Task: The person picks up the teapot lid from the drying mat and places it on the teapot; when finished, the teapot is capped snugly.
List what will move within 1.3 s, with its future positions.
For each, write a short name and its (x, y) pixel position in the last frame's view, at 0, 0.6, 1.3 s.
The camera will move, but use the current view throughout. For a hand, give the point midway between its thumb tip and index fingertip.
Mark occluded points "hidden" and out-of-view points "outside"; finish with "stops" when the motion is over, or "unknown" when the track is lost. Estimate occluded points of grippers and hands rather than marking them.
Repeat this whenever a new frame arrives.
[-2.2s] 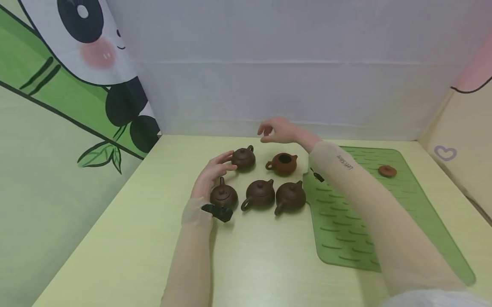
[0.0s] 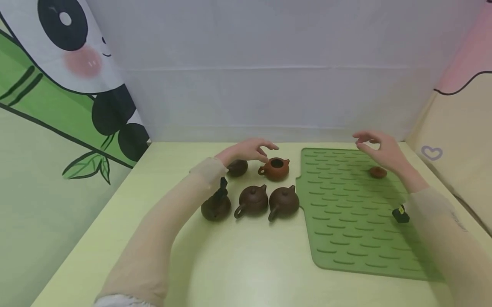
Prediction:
right hand: (346, 140) (366, 153) (368, 162)

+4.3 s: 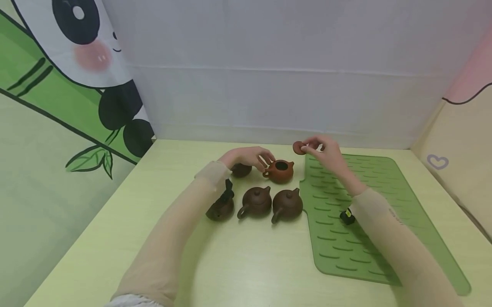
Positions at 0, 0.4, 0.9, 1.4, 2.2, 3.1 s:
reddish-orange teapot lid: (299, 148) (289, 152) (282, 159) (281, 164) stops
right hand: (295, 146) (284, 152) (278, 158) (276, 161) stops

